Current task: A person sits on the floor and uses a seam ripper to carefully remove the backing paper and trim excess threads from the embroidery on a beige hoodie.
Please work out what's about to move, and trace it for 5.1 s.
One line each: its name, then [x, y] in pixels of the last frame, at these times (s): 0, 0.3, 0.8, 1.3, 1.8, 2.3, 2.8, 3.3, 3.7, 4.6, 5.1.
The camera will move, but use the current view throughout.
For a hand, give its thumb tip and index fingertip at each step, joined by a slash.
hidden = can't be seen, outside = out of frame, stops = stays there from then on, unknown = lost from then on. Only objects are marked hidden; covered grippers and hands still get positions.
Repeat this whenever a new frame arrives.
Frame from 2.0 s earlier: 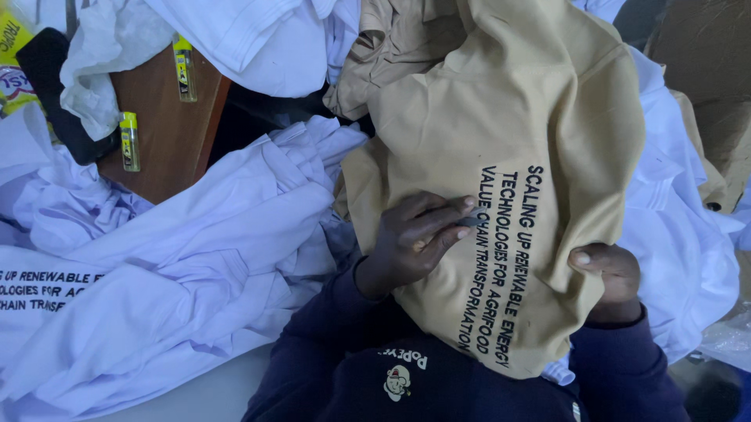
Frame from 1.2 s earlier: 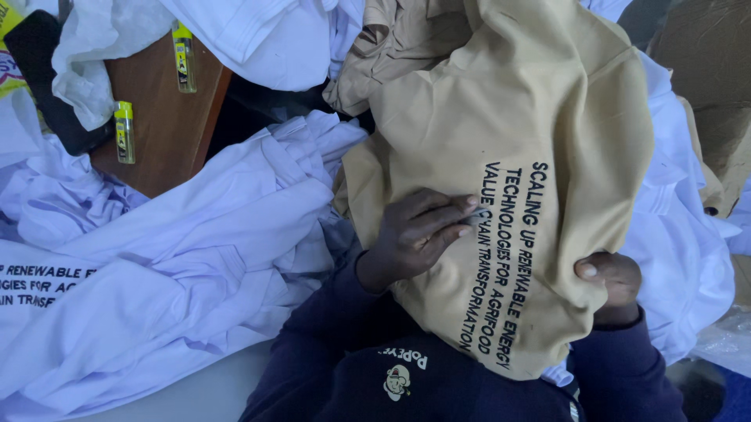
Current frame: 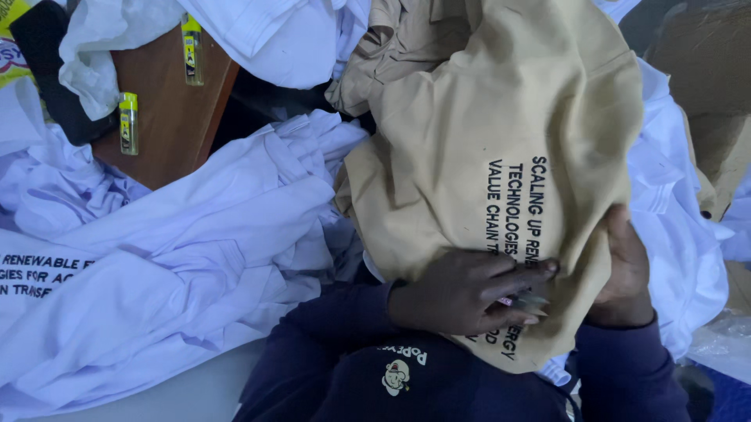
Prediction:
beige embroidered hoodie: [499, 173] [479, 181] [503, 186] stops
small metal thread snips: [522, 304] [513, 306] [494, 242] [485, 243] [486, 245] [489, 238] [498, 265] [504, 240] [506, 236] stops
left hand: [537, 322]/[553, 269] [517, 327]/[537, 283] [499, 257]/[504, 222] [489, 251]/[500, 224] [487, 254]/[499, 224] [483, 243]/[491, 222] [509, 281]/[511, 241] [512, 248]/[515, 216] [513, 244]/[515, 219] [516, 250]/[492, 222] [517, 251]/[497, 227]
right hand: [619, 206]/[565, 186] [519, 191]/[493, 165] [549, 259]/[542, 208] [543, 264]/[532, 214] [542, 263]/[527, 217] [544, 264]/[527, 226] [575, 233]/[543, 194] [596, 234]/[530, 218] [577, 245]/[532, 222] [566, 257]/[554, 249] [565, 263]/[539, 246]

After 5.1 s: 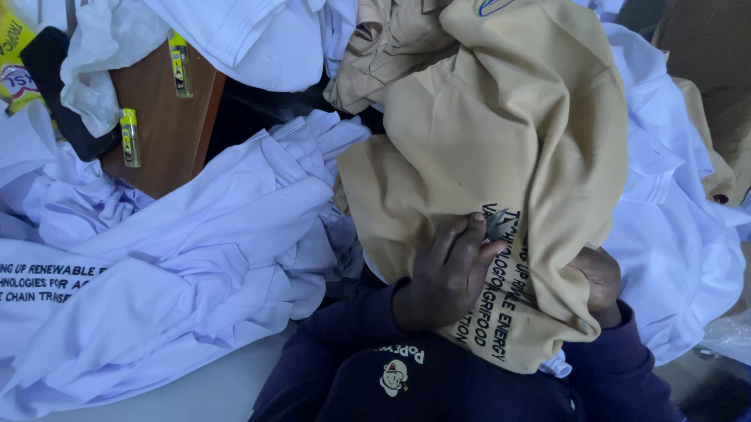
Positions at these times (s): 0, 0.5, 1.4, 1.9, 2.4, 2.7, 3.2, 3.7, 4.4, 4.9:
small metal thread snips: [492, 229] [478, 225] [480, 228] [485, 228] [477, 223] [473, 222] [525, 310] [511, 284] [548, 276] [540, 281]
left hand: [503, 246]/[482, 222] [484, 240]/[468, 218] [487, 245]/[470, 220] [487, 242]/[477, 223] [482, 234]/[469, 218] [479, 234]/[467, 220] [505, 307]/[553, 292] [516, 291]/[559, 264] [541, 285]/[550, 254] [518, 287]/[562, 261]
right hand: [560, 257]/[532, 240] [563, 250]/[551, 243] [558, 255]/[530, 238] [565, 256]/[550, 248] [588, 248]/[554, 236] [607, 232]/[546, 212] [683, 232]/[576, 190] [591, 180]/[577, 154] [531, 216]/[595, 146] [601, 177]/[643, 133]

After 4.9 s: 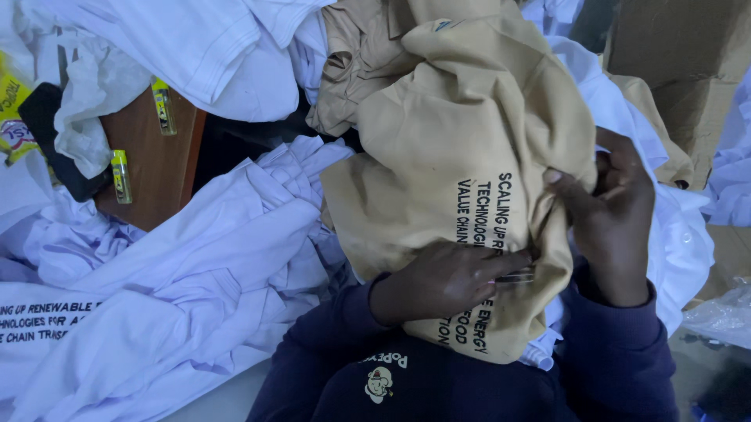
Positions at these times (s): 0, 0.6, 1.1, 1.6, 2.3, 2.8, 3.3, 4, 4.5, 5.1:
beige embroidered hoodie: [467, 185] [458, 184] [455, 180] [458, 176] [459, 177] [460, 176] [461, 177] [460, 178] [460, 176] [451, 193]
small metal thread snips: [512, 278] [502, 282] [472, 217] [477, 212] [479, 214] [480, 213] [486, 205] [480, 211] [486, 201] [504, 328]
left hand: [492, 286]/[529, 257] [487, 288]/[511, 271] [478, 228]/[478, 186] [481, 221]/[482, 183] [478, 223]/[483, 186] [476, 223]/[484, 186] [481, 214]/[489, 189] [479, 218]/[482, 185] [478, 209]/[487, 179] [490, 325]/[522, 306]
right hand: [547, 174]/[578, 130] [489, 206]/[512, 174] [507, 188]/[500, 179] [509, 189]/[503, 182] [508, 190]/[501, 184] [511, 191]/[503, 184] [509, 192]/[504, 184] [508, 194]/[503, 183] [515, 188]/[497, 183] [514, 187]/[493, 183]

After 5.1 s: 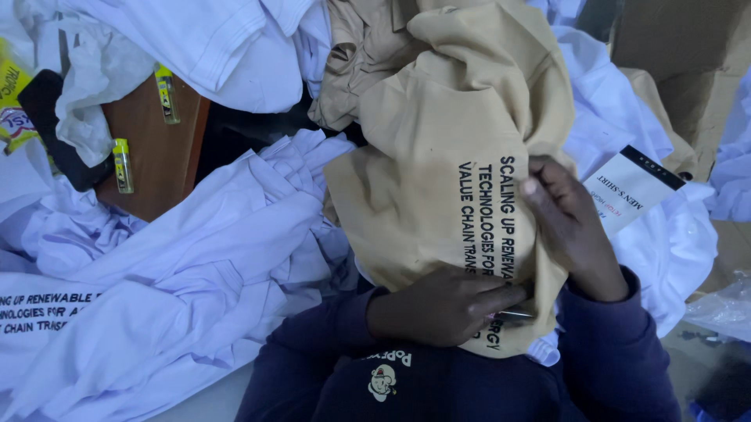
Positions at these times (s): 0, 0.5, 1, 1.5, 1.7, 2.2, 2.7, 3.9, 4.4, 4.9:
beige embroidered hoodie: [460, 178] [454, 193] [452, 182] [451, 179] [451, 179] [451, 180] [451, 181] [574, 164] [536, 189] [532, 189]
small metal thread snips: [512, 314] [491, 277] [471, 240] [470, 251] [470, 250] [477, 247] [474, 245] [355, 146] [448, 299] [441, 294]
left hand: [497, 312]/[530, 292] [437, 226]/[444, 179] [469, 251]/[483, 211] [469, 255]/[473, 234] [465, 254]/[474, 231] [471, 252]/[480, 235] [470, 247]/[479, 237] [414, 164]/[372, 126] [484, 316]/[483, 329] [453, 292]/[458, 264]
right hand: [525, 171]/[502, 170] [518, 199]/[499, 219] [478, 225]/[486, 204] [486, 225]/[487, 207] [487, 225]/[489, 207] [494, 221]/[492, 205] [494, 221]/[491, 201] unknown

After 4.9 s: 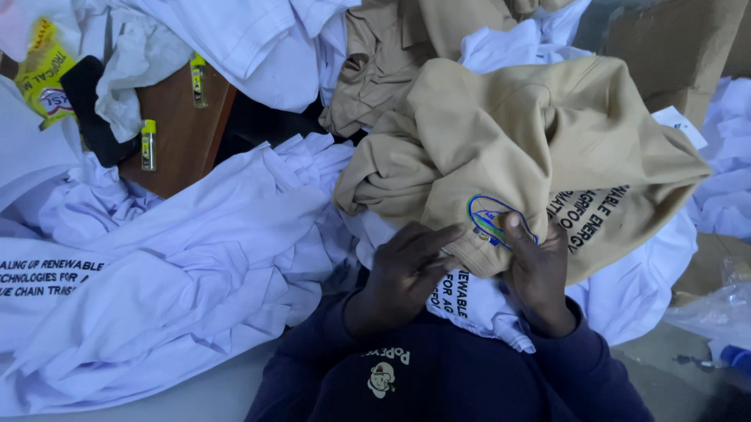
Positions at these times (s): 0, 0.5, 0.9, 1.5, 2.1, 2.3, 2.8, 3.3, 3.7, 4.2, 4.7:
small metal thread snips: [440, 254] [430, 244] [435, 272] [440, 247] [456, 232] [465, 235] [469, 239] [466, 242] [465, 243] [471, 243] [476, 244]
left hand: [451, 254]/[455, 227] [460, 256]/[459, 258] [459, 269]/[459, 254] [463, 256]/[462, 252] [463, 252]/[465, 210] [457, 245]/[468, 220] [455, 245]/[472, 228] [458, 250]/[470, 230] [454, 247]/[469, 231] [460, 245]/[472, 229] [462, 250]/[478, 235]
right hand: [511, 203]/[502, 203] [502, 229]/[537, 230] [478, 250]/[487, 223] [495, 244]/[487, 222] [485, 232]/[487, 231] [499, 230]/[494, 234] [494, 236]/[491, 238] [494, 242]/[489, 244] [498, 252]/[493, 251] [502, 251]/[498, 252] [507, 244]/[500, 248]

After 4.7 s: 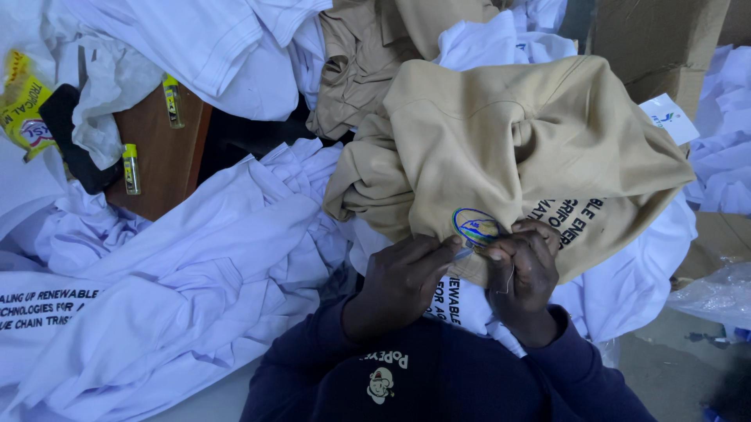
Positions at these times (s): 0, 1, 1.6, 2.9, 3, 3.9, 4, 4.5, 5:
small metal thread snips: [461, 252] [441, 271] [448, 287] [451, 259] [456, 259] [433, 280] [449, 293] [459, 258] [463, 259]
left hand: [447, 259]/[463, 242] [463, 278]/[451, 246] [469, 286]/[468, 265] [449, 269]/[452, 238] [449, 268]/[455, 242] [459, 287]/[458, 280] [471, 295]/[472, 281] [456, 269]/[461, 248] [455, 268]/[461, 250]
right hand: [494, 250]/[488, 252] [501, 247]/[492, 252] [470, 255]/[469, 252] [498, 254]/[493, 250] [498, 253]/[493, 249] [473, 266]/[469, 262] [475, 263]/[470, 260] [494, 252]/[491, 251] [519, 257]/[510, 256]

